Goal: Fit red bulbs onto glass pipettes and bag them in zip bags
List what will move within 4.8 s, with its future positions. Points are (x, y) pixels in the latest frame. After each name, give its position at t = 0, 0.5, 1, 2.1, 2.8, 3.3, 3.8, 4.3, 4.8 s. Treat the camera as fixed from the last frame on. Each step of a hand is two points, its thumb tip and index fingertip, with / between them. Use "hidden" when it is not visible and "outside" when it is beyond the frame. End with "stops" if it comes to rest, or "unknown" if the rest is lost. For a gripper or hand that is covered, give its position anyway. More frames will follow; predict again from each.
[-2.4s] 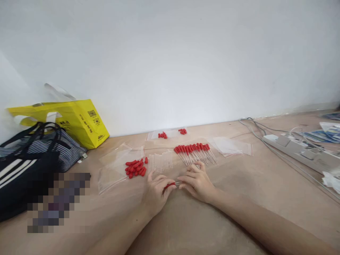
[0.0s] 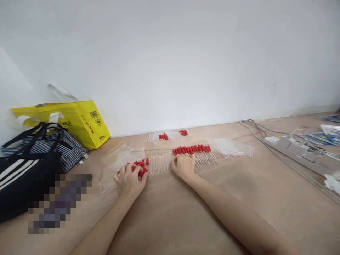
red rubber bulb: hidden (147, 172) (169, 186) (172, 181) (174, 188) (175, 190) (174, 190) (173, 189) (172, 187)
glass pipette: hidden hidden (184, 180) (181, 180) (181, 187) (181, 188) (181, 190) (181, 186) (181, 185)
left hand: (145, 172)/(142, 173) (147, 173)/(144, 176) (166, 187)/(165, 188) (171, 182)/(175, 180) (175, 189)/(177, 191) (175, 189)/(178, 192) (174, 190)/(178, 193) (177, 190)/(179, 189) (173, 187)/(174, 189)
right hand: (174, 160)/(176, 162) (173, 160)/(176, 161) (192, 179)/(194, 182) (186, 181)/(183, 181) (190, 187)/(186, 189) (190, 187)/(187, 190) (187, 190)/(185, 194) (183, 187)/(182, 188) (187, 185)/(186, 186)

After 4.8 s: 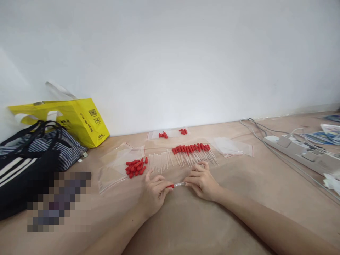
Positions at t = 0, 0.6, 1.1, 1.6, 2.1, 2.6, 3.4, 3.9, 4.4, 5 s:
red rubber bulb: (171, 186) (167, 170) (174, 151) stops
glass pipette: (180, 184) (178, 175) (178, 159) stops
red rubber bulb: hidden hidden hidden hidden (148, 169) (170, 186) (172, 181) (172, 181) (173, 186) (171, 185)
glass pipette: hidden hidden hidden hidden hidden (187, 182) (183, 179) (179, 181) (179, 186) (179, 184)
left hand: (171, 186)/(173, 188) (164, 178)/(164, 168) (141, 171)/(140, 165) (143, 170)/(139, 170) (148, 171)/(147, 173) (171, 189)/(172, 182) (171, 182)/(174, 183) (171, 182)/(176, 182) (174, 186)/(176, 190) (174, 187)/(175, 187)
right hand: (186, 183)/(185, 185) (183, 177)/(182, 179) (179, 158)/(180, 158) (173, 158)/(175, 159) (176, 158)/(177, 158) (196, 181)/(198, 181) (188, 178)/(187, 181) (185, 184)/(182, 184) (187, 189)/(180, 189) (182, 188)/(180, 185)

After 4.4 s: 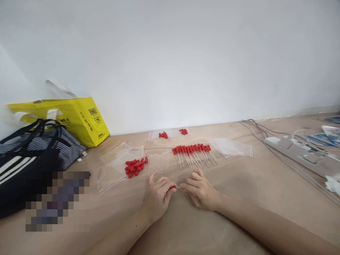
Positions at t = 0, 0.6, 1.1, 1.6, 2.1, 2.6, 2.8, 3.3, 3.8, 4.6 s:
red rubber bulb: (173, 187) (171, 186) (171, 185) (171, 151) stops
glass pipette: (179, 187) (179, 185) (179, 184) (174, 158) hidden hidden hidden (173, 161) stops
red rubber bulb: hidden hidden hidden hidden hidden hidden (132, 168) (166, 178) (173, 185) (170, 178)
glass pipette: hidden hidden hidden hidden hidden hidden hidden (186, 182) (183, 182) (179, 177)
left hand: (174, 187)/(176, 191) (174, 187)/(175, 187) (170, 185)/(172, 187) (142, 168)/(141, 161) (138, 164)/(138, 162) (137, 165)/(135, 165) (135, 165)/(135, 165) (162, 178)/(165, 178) (173, 187)/(175, 183) (169, 181)/(174, 178)
right hand: (187, 189)/(180, 190) (182, 189)/(180, 185) (184, 186)/(182, 186) (176, 160)/(175, 158) (171, 156)/(172, 158) (168, 155)/(171, 156) (170, 155)/(171, 158) (192, 181)/(193, 182) (188, 183)/(188, 181) (185, 179)/(180, 178)

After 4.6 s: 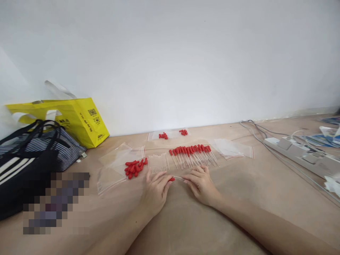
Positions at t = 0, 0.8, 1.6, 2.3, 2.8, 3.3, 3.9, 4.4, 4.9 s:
red rubber bulb: (171, 179) (169, 184) (173, 191) (168, 183) (171, 152) stops
glass pipette: (180, 178) (178, 184) (180, 189) (179, 184) (173, 159) hidden hidden (174, 161) (174, 161)
red rubber bulb: hidden hidden hidden hidden hidden hidden (143, 164) (171, 186) (173, 189)
left hand: (170, 182)/(175, 179) (171, 183)/(173, 186) (175, 190)/(177, 194) (168, 184)/(171, 180) (134, 167)/(134, 165) (140, 169)/(137, 168) (143, 167)/(141, 165) (168, 187)/(169, 188) (173, 188)/(176, 188)
right hand: (186, 180)/(181, 179) (188, 185)/(181, 185) (188, 188)/(182, 191) (183, 186)/(183, 186) (174, 159)/(174, 159) (168, 161)/(171, 162) (166, 161)/(169, 163) (193, 181)/(197, 181) (186, 184)/(189, 181)

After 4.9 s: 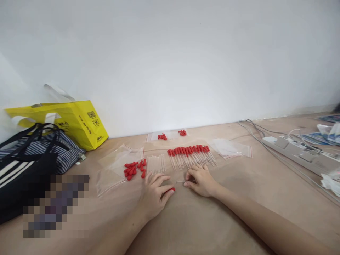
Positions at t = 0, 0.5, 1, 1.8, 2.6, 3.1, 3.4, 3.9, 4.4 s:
red rubber bulb: (172, 190) (170, 182) (171, 186) (171, 188) (167, 181) (169, 153) stops
glass pipette: (181, 182) (178, 180) (178, 186) (178, 186) (176, 183) (172, 160) stops
red rubber bulb: (143, 174) (143, 174) (143, 174) (143, 174) (143, 174) (143, 174) (142, 173) (157, 184) (168, 190)
left hand: (172, 189)/(175, 189) (169, 183)/(173, 182) (171, 186)/(173, 189) (174, 188)/(175, 190) (166, 181)/(170, 175) (143, 175)/(138, 174) (142, 175)/(139, 178) (154, 187)/(154, 186) (166, 192)/(166, 192)
right hand: (185, 184)/(188, 181) (184, 181)/(184, 184) (183, 187)/(182, 190) (180, 187)/(180, 188) (182, 184)/(182, 186) (176, 158)/(177, 160) (170, 159)/(171, 160) (163, 161)/(165, 161) (184, 169)/(184, 171)

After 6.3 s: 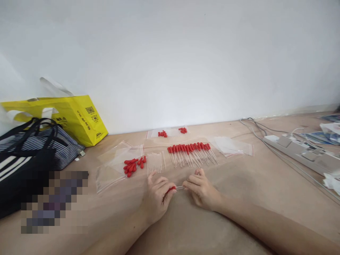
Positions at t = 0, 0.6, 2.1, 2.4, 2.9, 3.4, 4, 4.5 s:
red rubber bulb: (172, 188) (175, 184) (168, 150) (167, 151) (163, 153) stops
glass pipette: (180, 187) (180, 185) (171, 158) (170, 159) (169, 160) stops
red rubber bulb: hidden hidden hidden hidden (139, 167) (163, 181) (167, 186) (166, 179)
glass pipette: hidden hidden hidden hidden hidden (177, 164) (184, 180) (182, 177)
left hand: (174, 188)/(176, 192) (175, 185)/(178, 183) (140, 171)/(140, 167) (141, 167)/(138, 169) (141, 167)/(139, 170) (157, 184)/(158, 185) (169, 188)/(171, 184) (167, 181)/(169, 182)
right hand: (190, 187)/(184, 190) (186, 186)/(181, 188) (171, 159)/(171, 156) (169, 158)/(169, 158) (166, 159)/(166, 160) (181, 166)/(182, 168) (191, 183)/(189, 177) (189, 176)/(189, 178)

